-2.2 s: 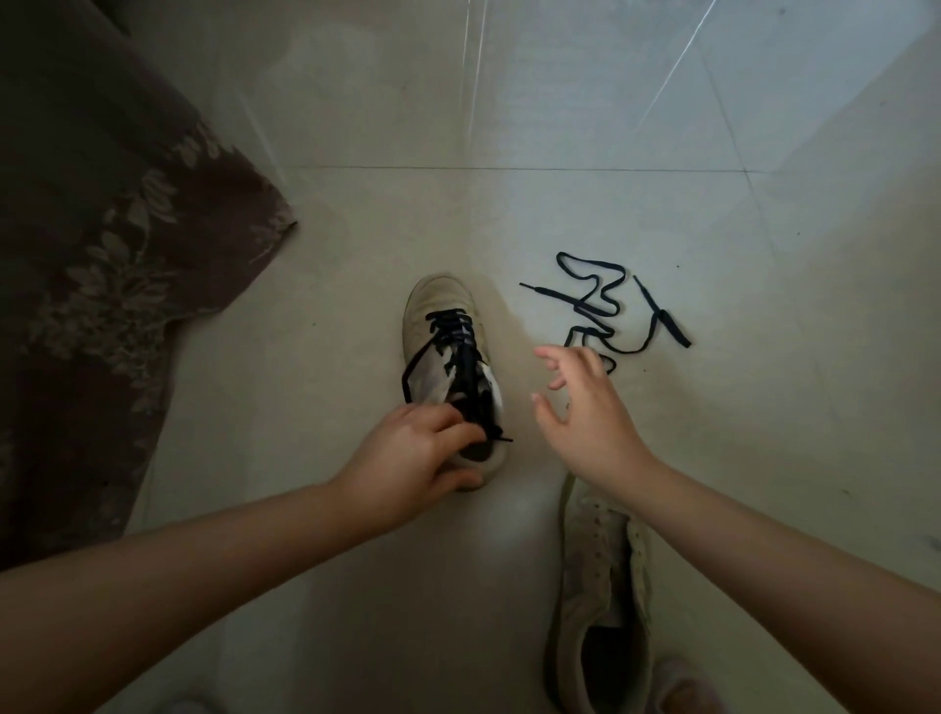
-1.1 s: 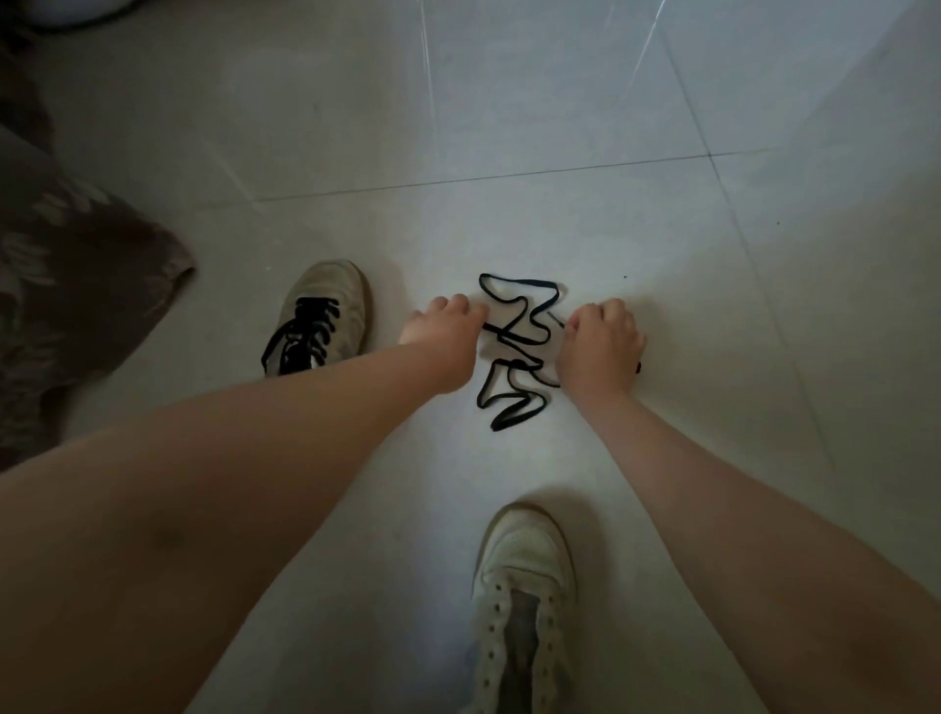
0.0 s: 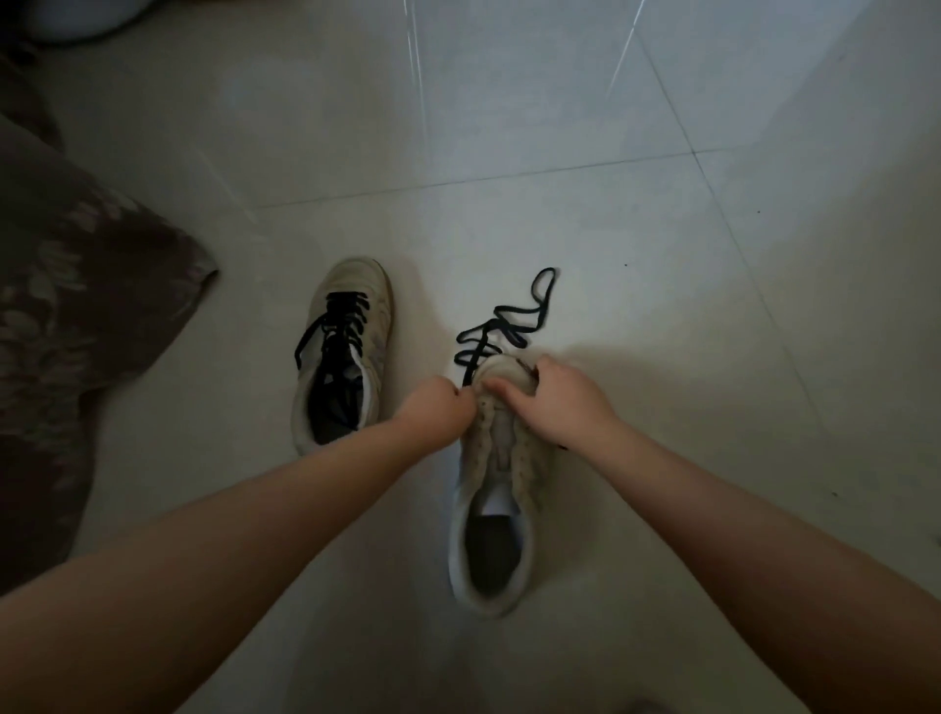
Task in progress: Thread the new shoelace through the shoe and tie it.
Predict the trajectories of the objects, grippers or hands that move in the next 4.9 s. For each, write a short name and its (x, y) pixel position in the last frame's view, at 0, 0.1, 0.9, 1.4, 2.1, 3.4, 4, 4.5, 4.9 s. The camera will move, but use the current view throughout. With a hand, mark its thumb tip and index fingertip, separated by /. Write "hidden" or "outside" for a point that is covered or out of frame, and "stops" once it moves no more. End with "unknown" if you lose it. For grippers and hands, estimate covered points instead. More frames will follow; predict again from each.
black shoelace: (503, 330) (500, 328) (505, 322) (512, 319) (503, 322) (481, 331) (471, 335) (475, 336) (464, 334)
left hand: (467, 386)/(460, 414) (469, 384)/(458, 411) (488, 382)/(481, 322) (514, 410)/(517, 407) (509, 401)/(508, 408) (483, 415)/(482, 431) (440, 434)/(444, 439) (430, 383)/(453, 368) (427, 405)/(422, 398)
right hand: (487, 375)/(528, 370) (509, 364)/(532, 367) (544, 401)/(531, 401) (533, 407)/(523, 382) (498, 448)/(512, 398) (505, 427)/(515, 375) (503, 411)/(505, 393) (524, 382)/(508, 402) (465, 407)/(474, 415)

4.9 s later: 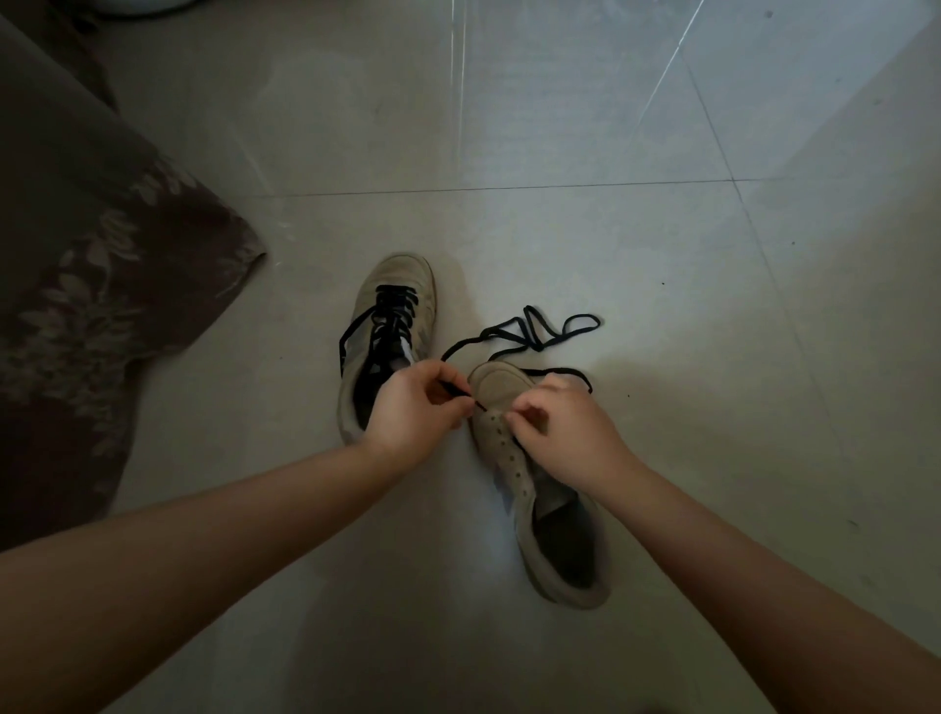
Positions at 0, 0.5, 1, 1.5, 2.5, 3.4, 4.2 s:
beige sneaker with open eyelets: (535, 486) (535, 485) (532, 487) (528, 488) (522, 480) (498, 484) (503, 491)
black shoelace: (526, 337) (525, 339) (527, 341) (530, 339) (530, 357) (531, 354) (527, 344)
left hand: (472, 403)/(470, 396) (482, 414)/(476, 408) (478, 414)/(474, 408) (494, 414)/(484, 412) (499, 402)/(496, 380) (516, 370)/(520, 394) (519, 372)/(536, 351)
right hand: (508, 408)/(515, 417) (506, 428)/(500, 414) (500, 428)/(493, 412) (498, 425)/(494, 416) (582, 408)/(577, 418) (489, 514)/(492, 505) (513, 396)/(507, 376)

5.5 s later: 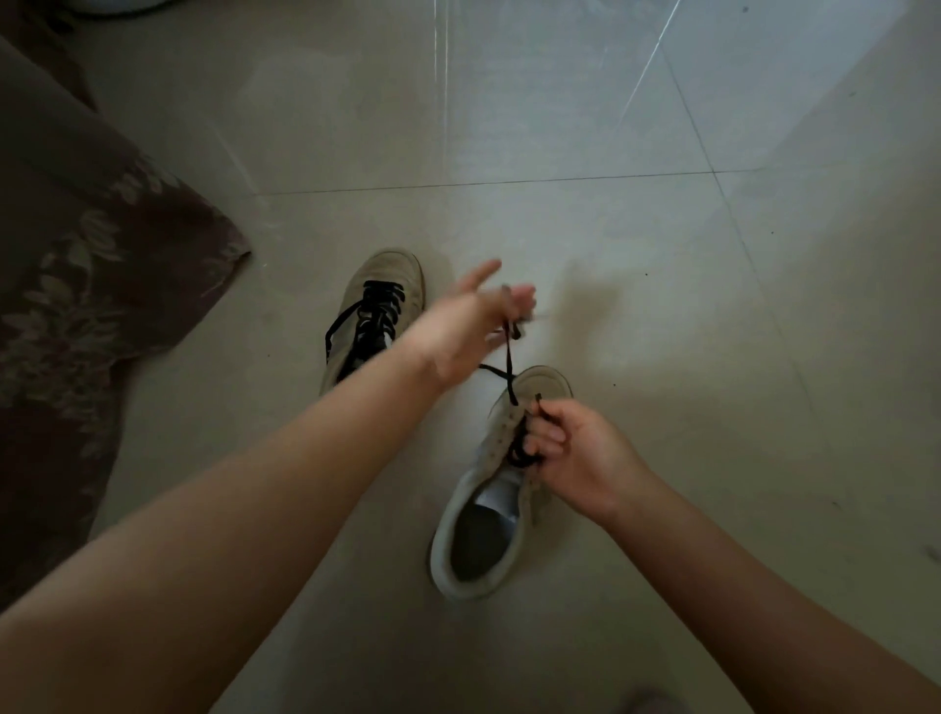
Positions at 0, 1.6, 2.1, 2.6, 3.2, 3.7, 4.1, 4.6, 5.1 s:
beige sneaker with open eyelets: (498, 478) (500, 529) (497, 502) (493, 472) (492, 499) (490, 492) (486, 482) (486, 466) (485, 442)
black shoelace: (510, 375) (543, 339) (531, 340) (518, 340) (520, 343) (513, 348) (511, 402) (518, 419) (531, 449)
left hand: (512, 310)/(503, 264) (534, 523)/(509, 409) unknown
right hand: (537, 405)/(537, 409) (573, 407)/(580, 420) unknown

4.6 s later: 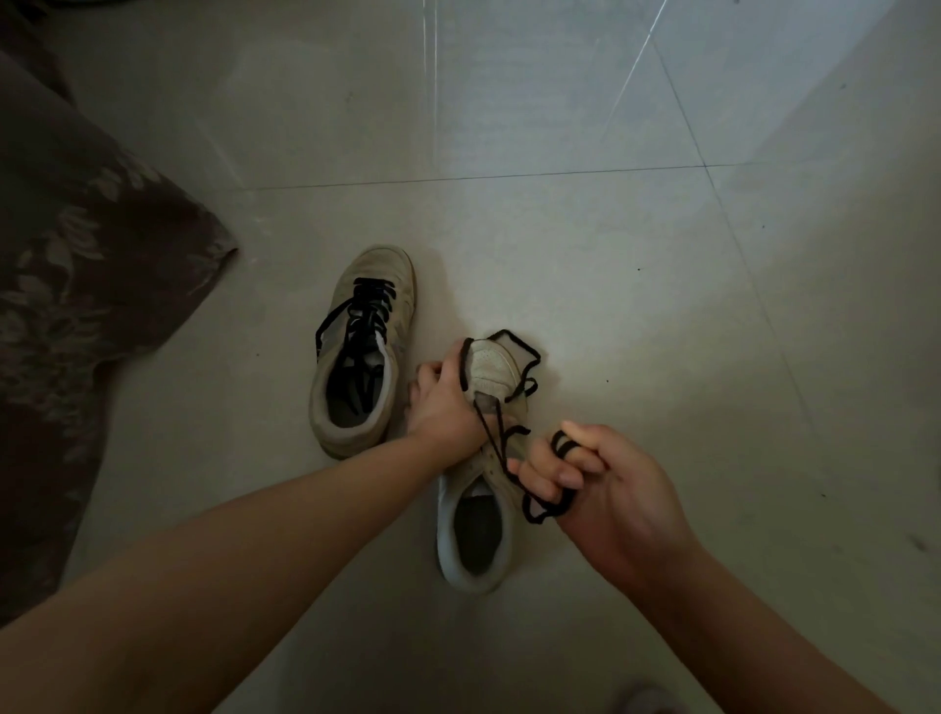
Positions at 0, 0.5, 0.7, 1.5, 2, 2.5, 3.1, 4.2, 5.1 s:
beige sneaker with open eyelets: (479, 464) (478, 440) (478, 444) (483, 456) (486, 438) (494, 444) stops
black shoelace: (512, 420) (524, 448) (533, 414) (558, 431) (502, 413) (535, 431) (560, 365) (559, 353) (531, 302)
left hand: (514, 411)/(460, 334) (507, 380)/(441, 319) (503, 391)/(434, 328) (474, 388)/(456, 326) (499, 373)/(472, 315) (511, 386)/(478, 321) (504, 313)/(502, 328) (564, 299)/(532, 207) (549, 159)/(587, 172)
right hand: (564, 426)/(600, 472) (569, 441)/(584, 476) (566, 407)/(596, 427) (484, 408)/(502, 440) (495, 439)/(491, 469) (530, 407)/(562, 451) (563, 287)/(566, 292) (564, 217)/(550, 258) (487, 330)/(486, 316)

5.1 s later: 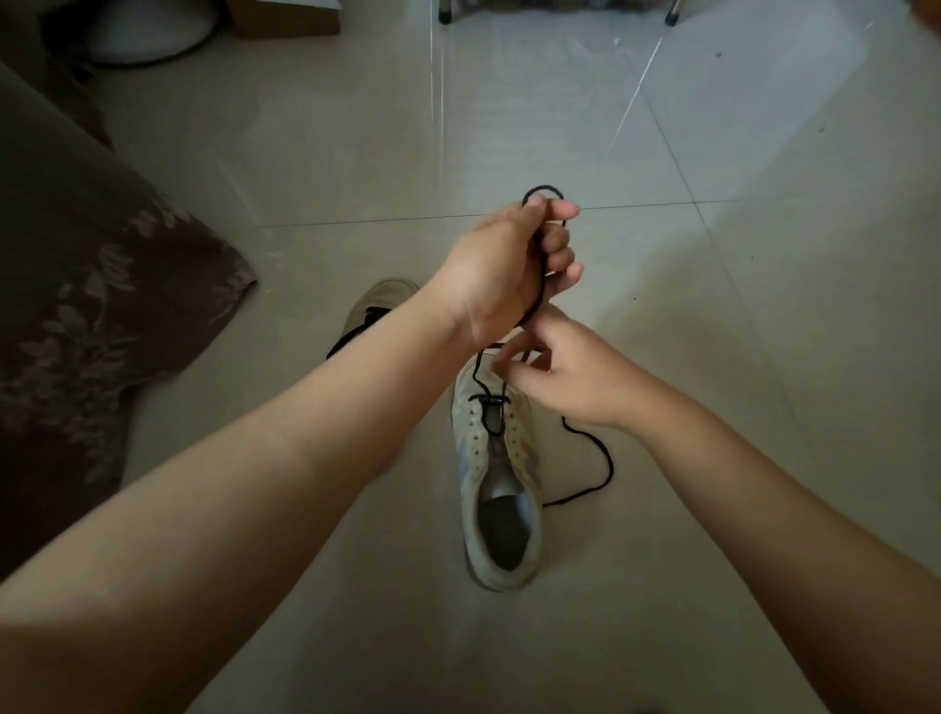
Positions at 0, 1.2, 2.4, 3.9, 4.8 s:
black shoelace: (529, 327) (483, 353) (496, 354) (504, 368) (507, 383)
left hand: (544, 201)/(577, 212) (457, 382)/(449, 372) (478, 405)/(460, 405) (483, 383)/(481, 364) (484, 380)/(480, 367)
right hand: (489, 353)/(488, 340) (494, 402)/(487, 370) (479, 417)/(475, 400) (513, 429)/(535, 444) (521, 423)/(530, 443)

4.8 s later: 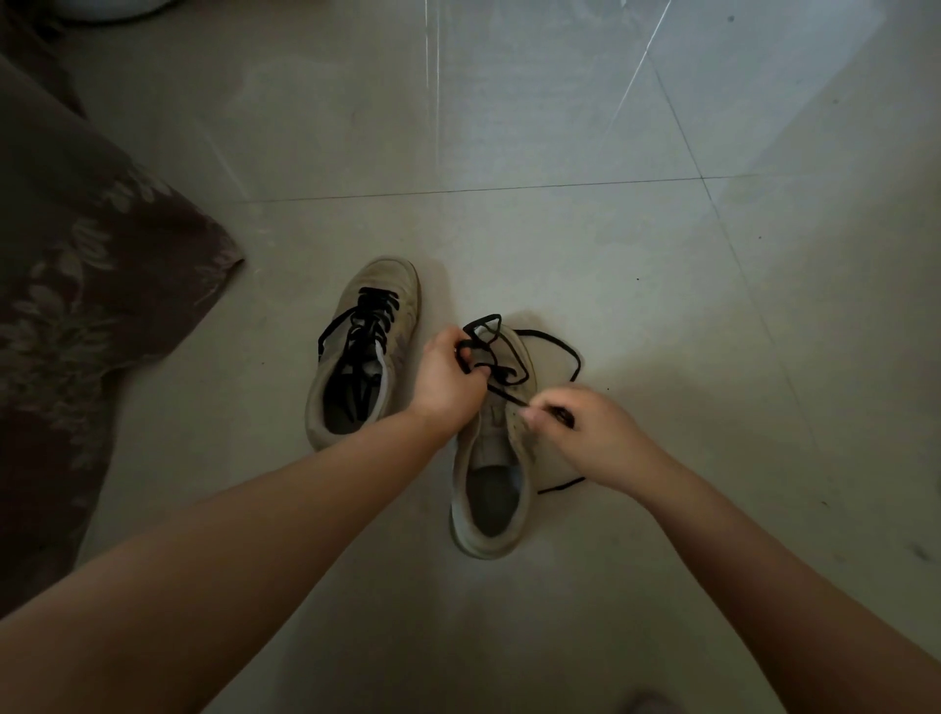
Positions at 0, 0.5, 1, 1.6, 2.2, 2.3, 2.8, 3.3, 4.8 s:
beige sneaker with open eyelets: (493, 442) (489, 439) (486, 431) (479, 442) (472, 458) stops
black shoelace: (507, 368) (531, 400) (546, 417) (558, 416) (526, 330) (511, 330) (498, 332) stops
left hand: (483, 364)/(478, 351) (483, 356)/(474, 334) (472, 358)/(480, 349) (475, 376)/(474, 345) (489, 391)/(479, 363) (483, 377)/(476, 361) (471, 368)/(462, 353) (477, 413)/(488, 405) (499, 405)/(502, 407)
right hand: (521, 410)/(531, 430) (594, 342)/(608, 384) (581, 455)/(624, 480) (576, 361)/(615, 400) (617, 175)/(610, 194) (590, 192)/(581, 187) (543, 484)/(549, 469) (539, 439)/(540, 442) (507, 401)/(517, 396)

